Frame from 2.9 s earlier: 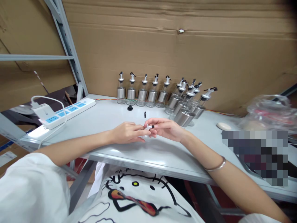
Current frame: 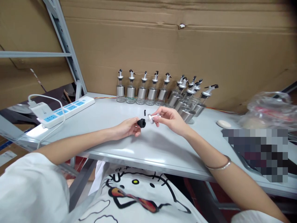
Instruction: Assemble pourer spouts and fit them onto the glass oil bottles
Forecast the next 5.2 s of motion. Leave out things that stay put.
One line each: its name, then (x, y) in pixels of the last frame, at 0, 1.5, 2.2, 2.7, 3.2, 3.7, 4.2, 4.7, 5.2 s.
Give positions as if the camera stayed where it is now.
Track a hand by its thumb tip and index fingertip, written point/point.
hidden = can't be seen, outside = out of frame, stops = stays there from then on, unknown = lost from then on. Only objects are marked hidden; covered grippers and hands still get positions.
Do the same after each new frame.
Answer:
silver pourer spout: (152, 118) (146, 123) (145, 123) (142, 122) (142, 124) (142, 124) (146, 118) (146, 117) hidden
left hand: (140, 120)/(140, 124) (143, 129)/(140, 124) (141, 126)/(141, 122) (140, 125)/(139, 123) (140, 127)/(140, 124) (142, 126)/(140, 124) (141, 122)/(142, 118) (142, 123)/(140, 121) (147, 130)/(149, 124)
right hand: (153, 117)/(154, 117) (148, 124)/(147, 126) (147, 124)/(146, 125) (143, 124)/(144, 129) (143, 126)/(145, 129) (143, 125)/(145, 129) (146, 119)/(146, 119) (144, 125)/(141, 120) (147, 130)/(142, 127)

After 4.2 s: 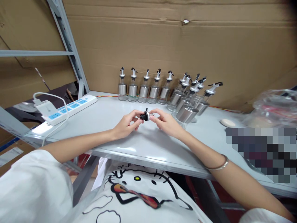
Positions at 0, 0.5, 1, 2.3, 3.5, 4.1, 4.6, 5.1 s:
black round stopper: (144, 116) (146, 119) (147, 124) (144, 129) (144, 132) stops
left hand: (143, 120)/(143, 116) (144, 121)/(141, 120) (148, 128)/(151, 122) (148, 131)/(146, 131) (149, 135)/(150, 133) (147, 137)/(149, 134) stops
right hand: (148, 117)/(148, 117) (146, 123)/(143, 119) (149, 128)/(144, 126) (145, 131)/(144, 133) (146, 136)/(149, 133) (143, 134)/(150, 133) (145, 136)/(148, 133) (148, 134)/(148, 133)

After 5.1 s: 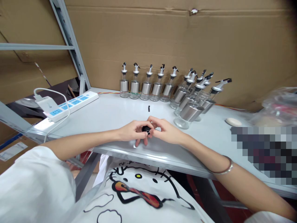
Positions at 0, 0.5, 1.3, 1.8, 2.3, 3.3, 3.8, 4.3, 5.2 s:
silver pourer spout: hidden hidden hidden (145, 113) (147, 120) (148, 123) (144, 122) (146, 123) (147, 120)
black round stopper: (146, 130) (146, 130) (148, 120) (143, 118) (144, 125) (145, 127) (140, 124) (141, 123) (143, 122)
small black spout lever: (149, 108) (149, 108) (149, 108) (149, 111) (155, 110) (165, 108) (159, 119) (157, 120) (150, 114)
left hand: (149, 137)/(152, 133) (150, 138)/(154, 135) (151, 125)/(147, 117) (144, 123)/(144, 115) (145, 128)/(147, 124) (145, 131)/(151, 128) (147, 128)/(147, 124) (148, 130)/(149, 111) (147, 127)/(148, 107)
right hand: (150, 132)/(150, 131) (151, 131)/(149, 131) (152, 123)/(154, 120) (152, 121)/(148, 115) (161, 117)/(154, 114) (161, 115)/(163, 110) (162, 121)/(157, 118) (162, 120)/(154, 120) (150, 116)/(155, 120)

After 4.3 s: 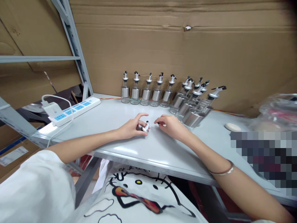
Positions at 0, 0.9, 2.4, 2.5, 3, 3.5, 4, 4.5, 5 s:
small black spout lever: (157, 125) (150, 120) (155, 125) (155, 125) (154, 122) (154, 119) (155, 122) (155, 125) (155, 126)
left hand: (148, 135)/(149, 116) (147, 132)/(148, 113) (150, 134)/(156, 120) (150, 134)/(156, 120) (149, 131)/(155, 117) (148, 129)/(153, 113) (148, 130)/(154, 117) (149, 134)/(155, 120) (149, 134)/(154, 121)
right hand: (161, 125)/(154, 125) (150, 121)/(155, 125) (156, 127)/(150, 124) (155, 127)/(149, 125) (155, 124)/(149, 122) (155, 123)/(150, 120) (156, 125)/(149, 123) (156, 126)/(148, 124) (155, 128)/(146, 125)

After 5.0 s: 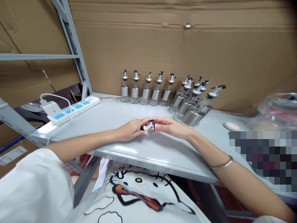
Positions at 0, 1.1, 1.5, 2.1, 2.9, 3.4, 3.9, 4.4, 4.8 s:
silver pourer spout: (148, 127) (149, 130) (149, 131) (151, 134) (150, 132) (150, 133) (147, 128) (148, 126) (148, 126)
black round stopper: (142, 128) (142, 131) (143, 132) (146, 134) (144, 132) (144, 132) (141, 129) stops
small black spout lever: (154, 125) (155, 126) (156, 128) (159, 130) (158, 129) (157, 129) (154, 124) (153, 120) (153, 121)
left hand: (149, 133)/(154, 120) (149, 137)/(156, 122) (149, 139)/(157, 124) (151, 141)/(159, 125) (150, 139)/(157, 123) (150, 139)/(157, 124) (146, 135)/(154, 120) (148, 133)/(155, 116) (149, 132)/(154, 117)
right hand: (154, 127)/(146, 124) (155, 132)/(146, 128) (157, 135)/(149, 131) (160, 136)/(151, 133) (159, 135)/(150, 132) (158, 135)/(150, 131) (155, 128)/(146, 127) (155, 124)/(149, 127) (154, 125)/(149, 128)

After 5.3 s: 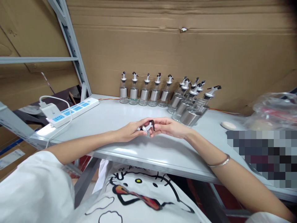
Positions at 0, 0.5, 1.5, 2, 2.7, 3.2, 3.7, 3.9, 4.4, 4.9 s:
silver pourer spout: (147, 128) (148, 128) (148, 131) (147, 127) (209, 93) (185, 97) (165, 107) (165, 105) (164, 109) (166, 109)
black round stopper: (142, 129) (142, 130) (142, 131) (142, 128) (202, 97) (180, 102) (162, 112) (163, 112) (162, 115) (164, 115)
small black spout lever: (153, 125) (154, 125) (153, 126) (152, 122) (216, 87) (192, 87) (171, 99) (168, 96) (166, 102) (168, 101)
glass oil bottle with steel sleeve: (189, 118) (189, 118) (189, 118) (189, 118) (189, 117) (171, 120) (154, 134) (155, 133) (155, 134) (158, 134)
left hand: (148, 133)/(153, 119) (149, 135)/(154, 120) (149, 136)/(155, 122) (147, 133)/(152, 116) (145, 125)/(151, 118) (148, 137)/(150, 120) (150, 152)/(153, 136) stops
right hand: (155, 126)/(147, 127) (155, 130)/(148, 130) (154, 132)/(146, 128) (152, 125)/(146, 126) (220, 85)/(211, 91) (197, 88)/(183, 96) (155, 121)/(160, 104) (155, 117)/(158, 104) (156, 117)/(163, 111) (159, 116)/(164, 110)

